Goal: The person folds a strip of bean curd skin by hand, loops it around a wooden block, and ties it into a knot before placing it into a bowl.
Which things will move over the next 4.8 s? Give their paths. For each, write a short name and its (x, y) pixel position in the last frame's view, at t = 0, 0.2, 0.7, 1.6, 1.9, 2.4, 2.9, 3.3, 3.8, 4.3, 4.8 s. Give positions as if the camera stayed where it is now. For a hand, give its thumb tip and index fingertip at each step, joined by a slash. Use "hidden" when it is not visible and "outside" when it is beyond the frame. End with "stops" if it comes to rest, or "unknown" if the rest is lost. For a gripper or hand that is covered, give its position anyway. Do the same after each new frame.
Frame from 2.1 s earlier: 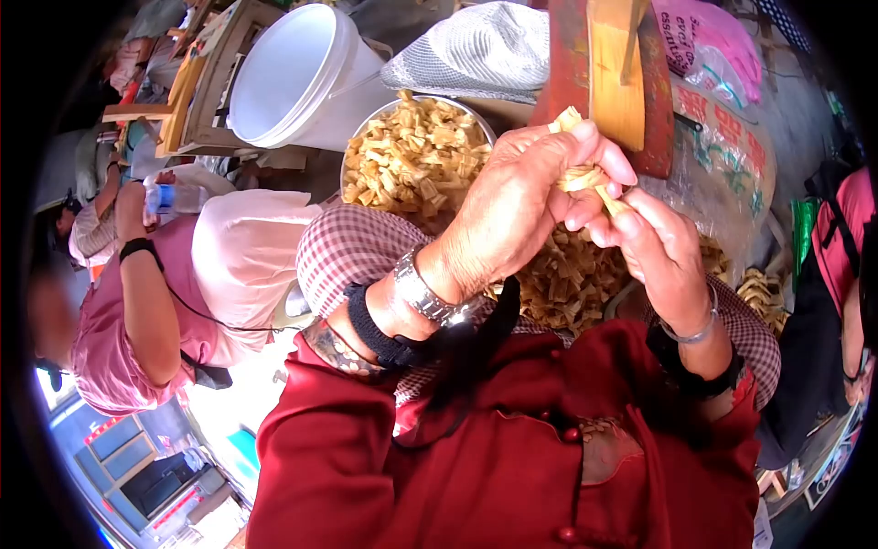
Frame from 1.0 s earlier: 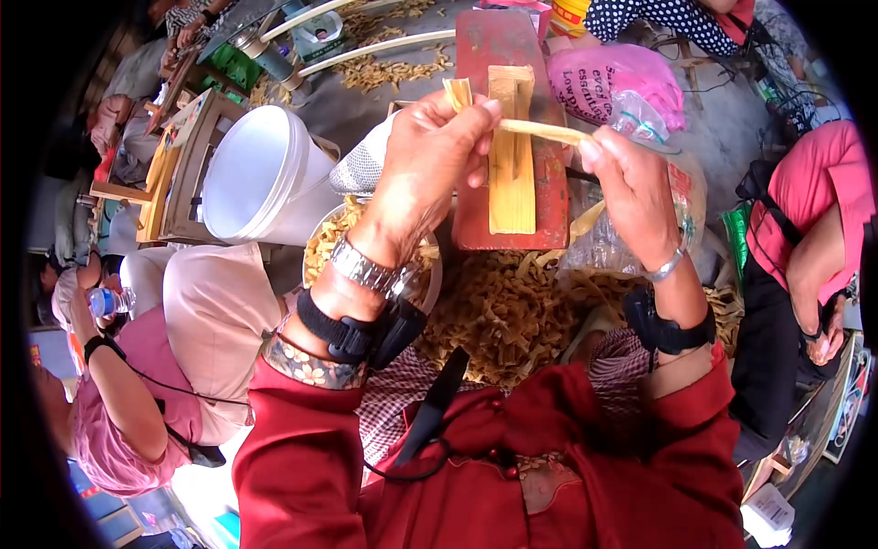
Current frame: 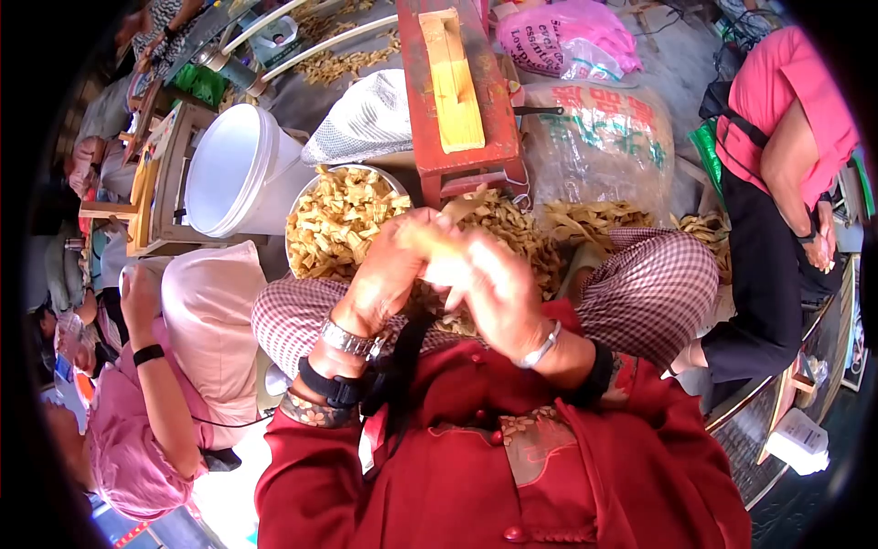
bean curd skin strip: (436, 243) (464, 225) (438, 283) (457, 283) (463, 248) (447, 237) (459, 49) (474, 142) (431, 284) (442, 249) (446, 288)
left hand: (444, 213)/(453, 229) (449, 249)/(457, 253) (442, 253)/(437, 248) (419, 246)/(474, 257) (384, 207)/(442, 217) (415, 215)/(417, 212) (410, 33)/(416, 45) (440, 147)/(437, 162) (455, 231)/(465, 237) (435, 259)/(425, 254) (431, 284)/(446, 238)
right hand: (452, 261)/(444, 262) (470, 213)/(458, 221) (450, 251)/(450, 250) (522, 234)/(505, 245) (520, 238)/(526, 247) (488, 242)/(494, 264) (507, 50)/(519, 51) (499, 147)/(496, 151) (416, 313)/(417, 310) (452, 229)/(450, 253) (472, 257)/(461, 262)

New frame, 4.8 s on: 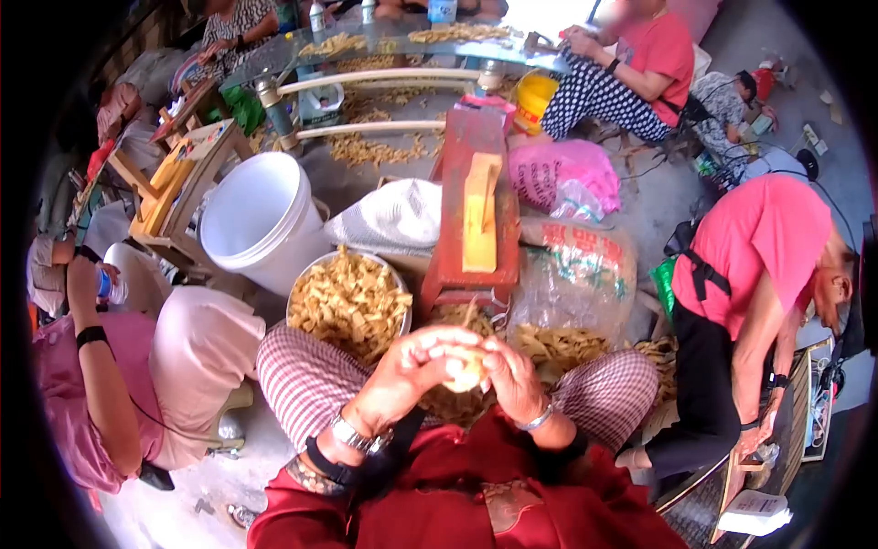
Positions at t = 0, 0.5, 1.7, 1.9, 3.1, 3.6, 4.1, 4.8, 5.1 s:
bean curd skin strip: (465, 372) (468, 374) (466, 354) (472, 326) (511, 239) (417, 398) (456, 353) (441, 369) (467, 374)
left hand: (460, 366)/(472, 338) (482, 364)/(491, 338) (426, 306)/(461, 319) (457, 310)/(468, 323) (459, 208)/(452, 218) (459, 334)/(470, 357) (450, 349)/(455, 365) (449, 362)/(445, 350) (456, 383)/(475, 339)
right hand: (489, 353)/(473, 357) (486, 348)/(480, 335) (499, 364)/(505, 364) (499, 353)/(506, 355) (523, 244)/(528, 251) (429, 402)/(437, 398) (466, 364)/(466, 360) (453, 359)/(455, 355) (480, 352)/(474, 349)

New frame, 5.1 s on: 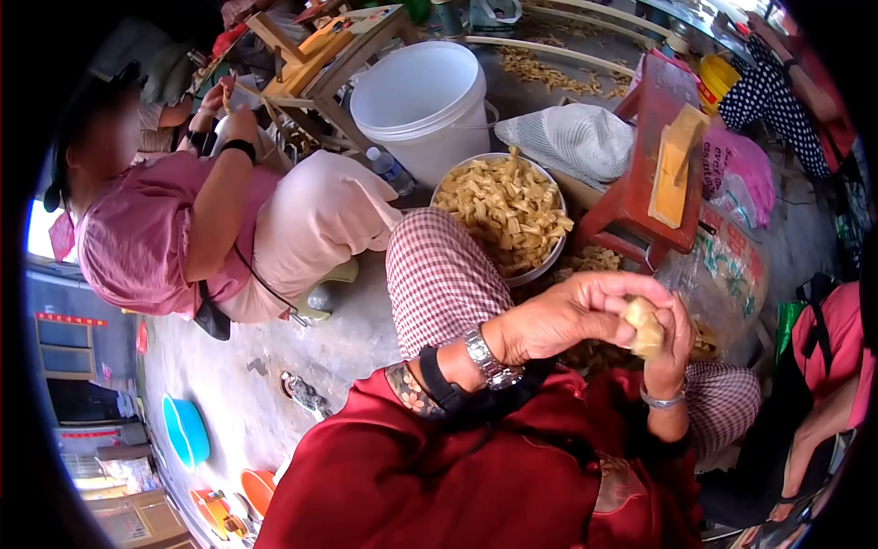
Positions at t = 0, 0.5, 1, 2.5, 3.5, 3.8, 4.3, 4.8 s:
bean curd skin strip: (642, 327) (653, 309) (631, 323) (636, 350) (644, 341) (649, 315) (633, 289) (633, 289)
left hand: (640, 334)/(669, 293) (646, 318)/(651, 294) (636, 292)/(655, 319) (592, 240)/(611, 242) (647, 346)/(669, 346) (655, 320)/(664, 325) (636, 282)/(635, 270) (638, 279)/(631, 299)
right hand: (660, 309)/(647, 303) (652, 307)/(639, 300) (688, 328)/(663, 311) (658, 364)/(680, 355) (665, 327)/(664, 299) (657, 305)/(652, 270) (641, 313)/(645, 306) (634, 312)/(638, 306)

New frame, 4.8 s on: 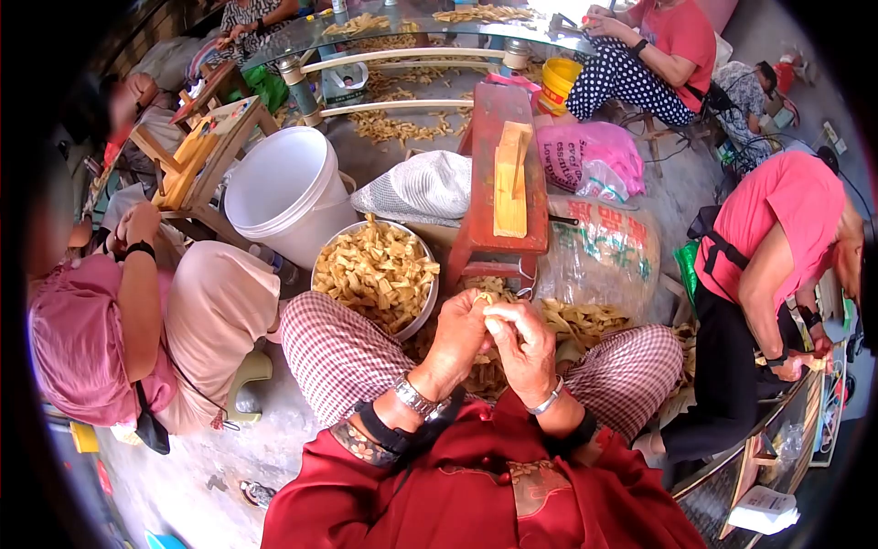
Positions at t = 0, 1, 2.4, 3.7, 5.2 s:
bean curd skin strip: (487, 302) (492, 318) (506, 332) (532, 320) (524, 170)
left hand: (492, 292)/(492, 311) (487, 332)/(498, 325) (507, 331)/(521, 318) (504, 335)/(506, 322) (505, 162)/(502, 167)
right hand: (492, 321)/(493, 314) (500, 332)/(503, 317) (522, 312)/(516, 321) (517, 320)/(508, 330) (542, 166)/(539, 169)

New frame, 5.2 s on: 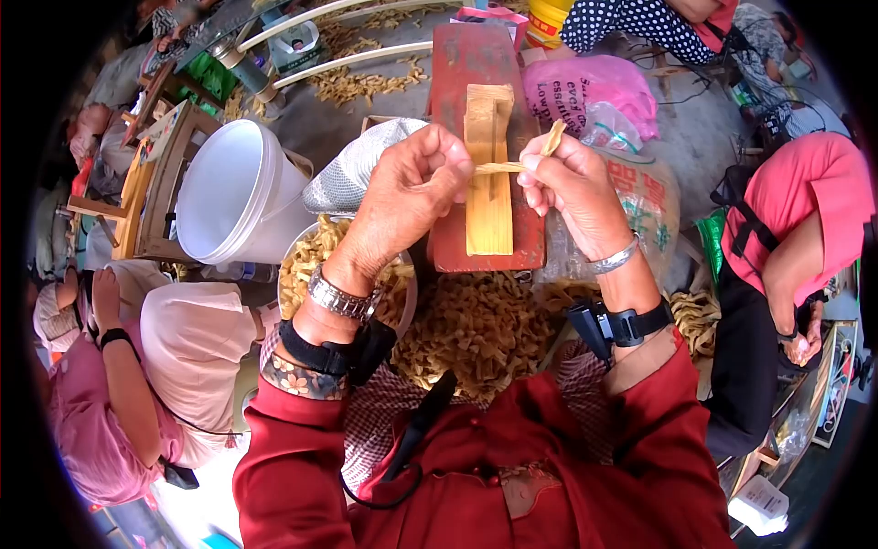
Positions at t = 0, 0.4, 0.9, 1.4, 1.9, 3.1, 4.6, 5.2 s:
bean curd skin strip: (502, 167) (501, 164) (457, 174) (496, 180) (498, 172) hidden hidden hidden
long bean curd skin strip: hidden hidden hidden hidden hidden hidden (538, 364) (551, 341)
left hand: (470, 159)/(466, 167) (483, 155)/(478, 158) (450, 148)/(465, 163) (482, 177)/(482, 176) (484, 168)/(482, 168) (490, 357)/(499, 351) (513, 351)/(498, 326) (541, 344)/(553, 338)
right hand: (531, 158)/(528, 160) (526, 162)/(526, 162) (512, 255)/(511, 248) (518, 177)/(517, 175) (508, 172)/(507, 171) (580, 305)/(578, 312) (467, 405)/(466, 389) (584, 322)/(556, 312)

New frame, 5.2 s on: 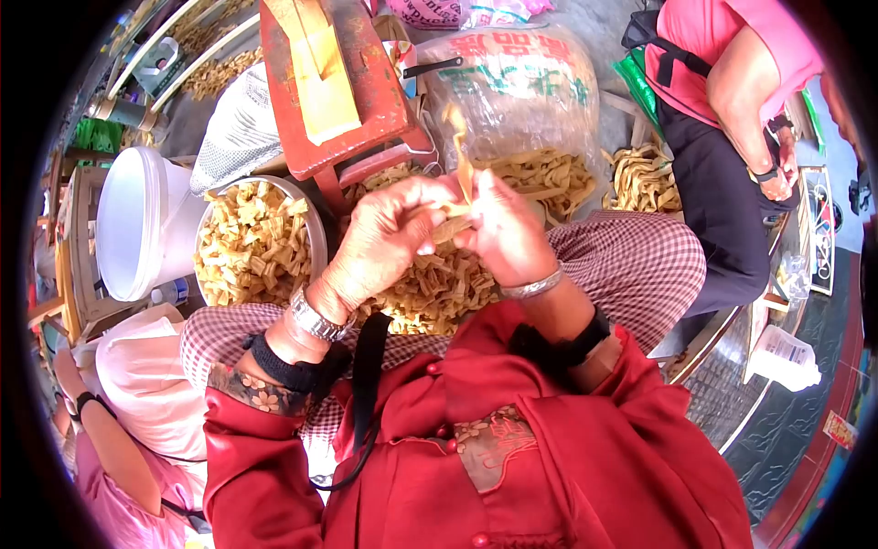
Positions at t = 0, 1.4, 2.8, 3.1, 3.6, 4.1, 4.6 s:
long bean curd skin strip: (458, 209) (419, 226) (319, 179) (328, 164) (340, 175) (346, 213) (349, 189)
left hand: (444, 215)/(457, 202) (364, 240)/(365, 247) (286, 191)/(307, 125) (341, 177)/(310, 111) (278, 152)/(333, 130) (268, 133)/(373, 137) (255, 144)/(347, 148)
right hand: (490, 173)/(455, 175) (439, 225)/(430, 205) (325, 120)/(318, 155) (339, 115)/(340, 151) (332, 139)/(339, 155) (373, 114)/(367, 133) (472, 92)/(465, 131)

